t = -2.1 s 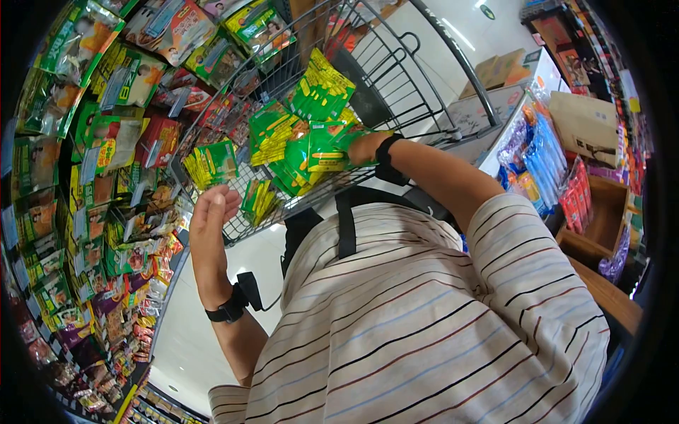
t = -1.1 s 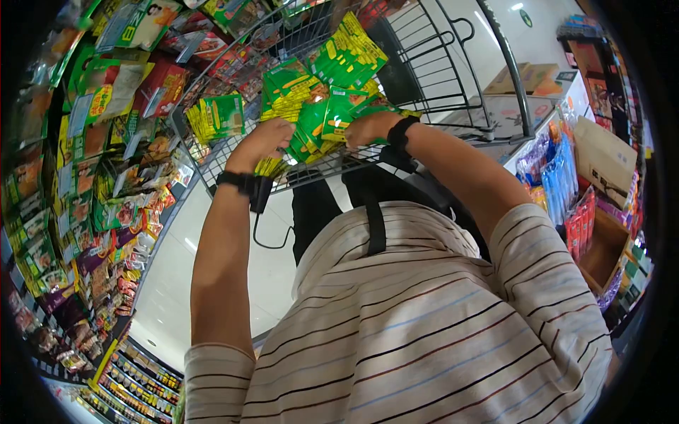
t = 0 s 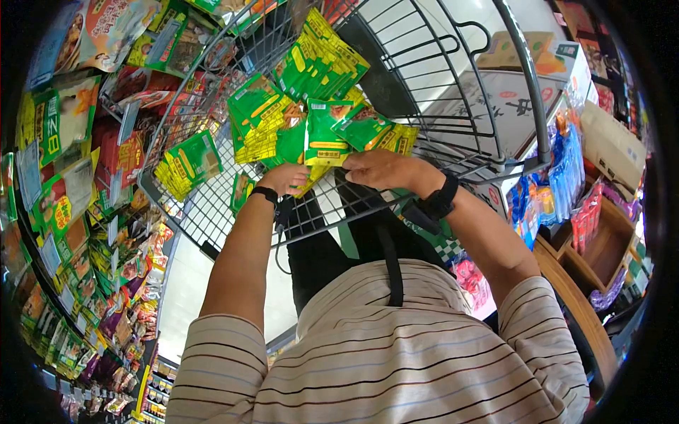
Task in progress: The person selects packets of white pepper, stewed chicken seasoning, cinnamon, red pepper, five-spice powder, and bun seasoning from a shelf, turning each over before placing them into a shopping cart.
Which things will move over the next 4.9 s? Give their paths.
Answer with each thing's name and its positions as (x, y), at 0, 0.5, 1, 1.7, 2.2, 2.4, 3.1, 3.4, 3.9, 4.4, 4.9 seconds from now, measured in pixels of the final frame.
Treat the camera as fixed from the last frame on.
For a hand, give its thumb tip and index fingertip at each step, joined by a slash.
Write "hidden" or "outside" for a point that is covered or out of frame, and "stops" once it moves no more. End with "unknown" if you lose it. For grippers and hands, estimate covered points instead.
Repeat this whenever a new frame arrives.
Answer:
green and yellow cinnamon packet: (304, 173) (311, 181) (312, 226) (238, 401) outside outside (195, 361) (211, 336) (207, 326) (184, 324) (106, 348)
left hand: (308, 167)/(308, 172) (295, 181)/(302, 185) (257, 246)/(278, 231) (180, 384)/(165, 341) (144, 420)/(120, 383) (142, 422)/(117, 390) (217, 366)/(204, 327) (223, 347)/(217, 321) (214, 342)/(206, 314) (190, 339)/(176, 307) (124, 368)/(108, 344)
right hand: (349, 178)/(347, 169) (341, 184)/(336, 168) (324, 210)/(312, 190) unknown

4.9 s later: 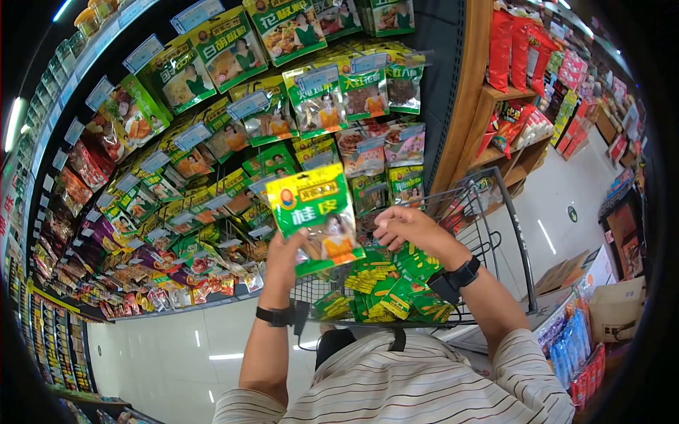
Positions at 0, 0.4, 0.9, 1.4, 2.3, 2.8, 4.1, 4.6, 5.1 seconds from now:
green and yellow cinnamon packet: (315, 218) (276, 176) (256, 148) (249, 135) (255, 152) (259, 177) (243, 171) (268, 157) (260, 178)
left hand: (304, 230)/(304, 222) (263, 183)/(265, 179) (245, 154)/(250, 149) (241, 143)/(243, 137) (240, 159)/(247, 153) (251, 172)/(268, 165) (210, 163)/(249, 158) (287, 200)/(269, 161) (238, 164)/(255, 160)
right hand: (384, 224)/(379, 225) (369, 200)/(366, 203) (281, 123)/(289, 122) (260, 94)/(266, 103) (266, 140)/(282, 145) (251, 166)/(270, 159) (266, 172)/(269, 165) (247, 177)/(264, 173) (271, 160)/(274, 157)

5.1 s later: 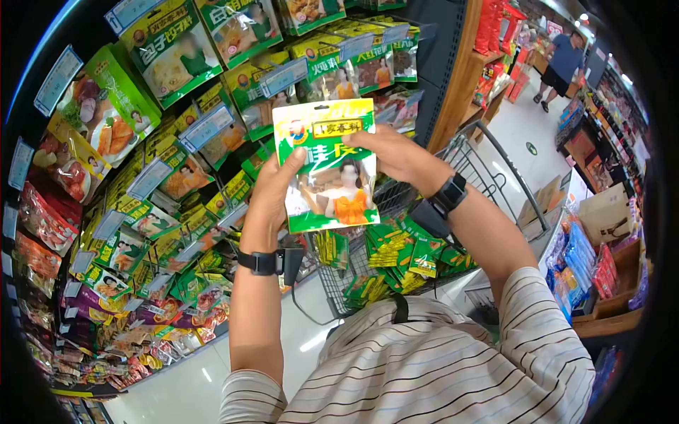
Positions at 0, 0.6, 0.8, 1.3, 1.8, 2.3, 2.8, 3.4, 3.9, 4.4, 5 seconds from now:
green and yellow cinnamon packet: (328, 165) (278, 142) (276, 134) (272, 130) (273, 126) (269, 124) (264, 122) (273, 116) (267, 98) (260, 93) hidden
blue price tag holder: (283, 76) (286, 79) (288, 79) (289, 81) (290, 81) (288, 80) (290, 80) (297, 80) (303, 82) (304, 87) hidden
left hand: (303, 152)/(308, 147) (261, 122)/(266, 123) (260, 113)/(264, 115) (259, 118)/(262, 126) (258, 104)/(261, 124) (261, 111)/(263, 110) (263, 90)/(269, 89) (257, 83)/(266, 85) (252, 74)/(255, 96) (259, 105)/(248, 92) (307, 147)/(297, 134)
right hand: (344, 141)/(332, 139) (324, 66)/(311, 78) (322, 68)/(312, 80) (307, 84)/(305, 84) (305, 81)/(300, 76) (300, 87)/(300, 91) (296, 85)/(296, 85) (297, 86)/(292, 68) (290, 92)/(290, 80) (283, 88)/(284, 75) (354, 146)/(340, 142)

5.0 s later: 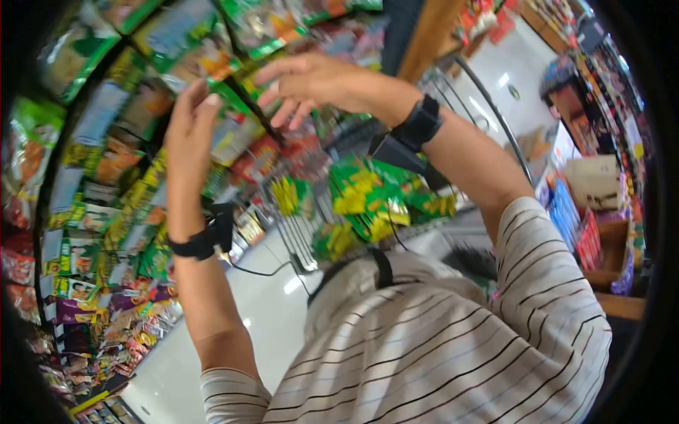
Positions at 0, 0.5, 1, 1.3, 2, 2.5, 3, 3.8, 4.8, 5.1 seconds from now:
green Sichuan pepper powder packet: (351, 180) (351, 180) (351, 180) (349, 173) (346, 178) (401, 169) (398, 126) (381, 98) (373, 80) (373, 76)
left hand: (215, 98)/(208, 83) (358, 190)/(349, 185) (376, 192)/(366, 191) (368, 181)/(355, 171) (366, 180)/(361, 179) (411, 150)/(409, 150) (417, 120)/(404, 117) (438, 141)/(424, 119) (437, 132)/(422, 109) (436, 115)/(417, 93)
right hand: (275, 87)/(264, 82) (494, 124)/(478, 119) (506, 161)/(495, 161) (495, 169)/(486, 170) (486, 173)/(478, 175) (469, 152)/(455, 143) (462, 122)/(449, 126) (476, 98)/(456, 96) (476, 83)/(455, 79) (481, 75)/(461, 76)

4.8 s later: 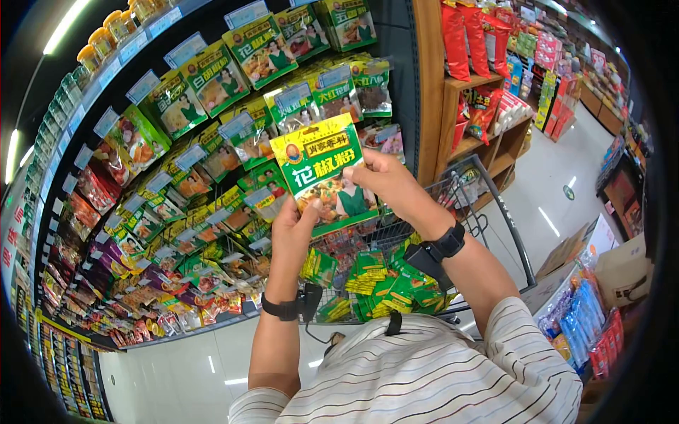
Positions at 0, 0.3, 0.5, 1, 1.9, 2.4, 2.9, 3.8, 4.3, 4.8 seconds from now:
green Sichuan pepper powder packet: (326, 175) (320, 172) (308, 156) (248, 101) (199, 125) (214, 102) (253, 66) (267, 51) (268, 51) (261, 53)
left hand: (318, 202)/(319, 190) (307, 191)/(309, 180) (296, 175)/(299, 166) (233, 114)/(239, 110) (223, 111)/(237, 110) (210, 112)/(234, 108) (223, 72)/(231, 79) (246, 54)/(247, 60) (266, 51)/(262, 55) (244, 63)/(242, 66)
right hand: (348, 170)/(342, 170) (343, 164)/(338, 168) (331, 150)/(332, 155) (285, 29)/(286, 33) (262, 9)/(264, 12) outside outside outside/(260, 3) (260, 4)/(261, 5) (269, 16)/(268, 18)

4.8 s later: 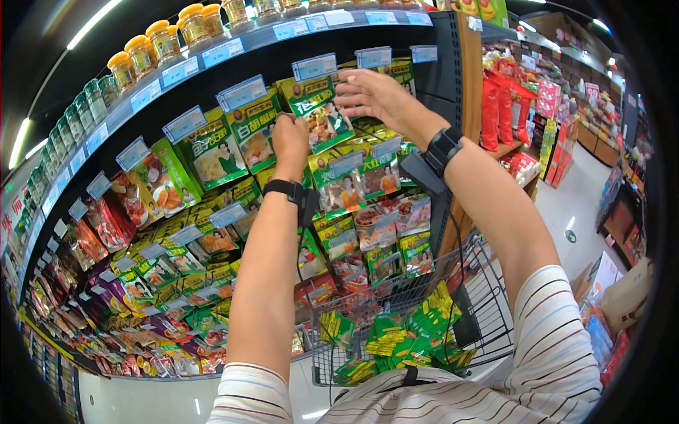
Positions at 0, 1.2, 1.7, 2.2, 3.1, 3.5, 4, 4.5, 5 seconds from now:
green whole red peppercorn packet: hidden hidden hidden (457, 342) (448, 348) (443, 334) (465, 317) (434, 295) (436, 293)
left hand: (299, 120)/(294, 123) (311, 123)/(312, 107) (368, 176)/(362, 155) (388, 331)/(384, 327) (388, 350)/(384, 349) (413, 340)/(404, 326) (436, 318)/(435, 321) (411, 306)/(412, 308) (425, 312)/(421, 307)
right hand: (352, 78)/(341, 78) (492, 272)/(477, 264) (487, 276)/(474, 271) (462, 325)/(460, 327) (449, 366)/(448, 365) (448, 328)/(445, 332) (478, 275)/(460, 285) (455, 290)/(443, 291) (456, 293)/(448, 296)

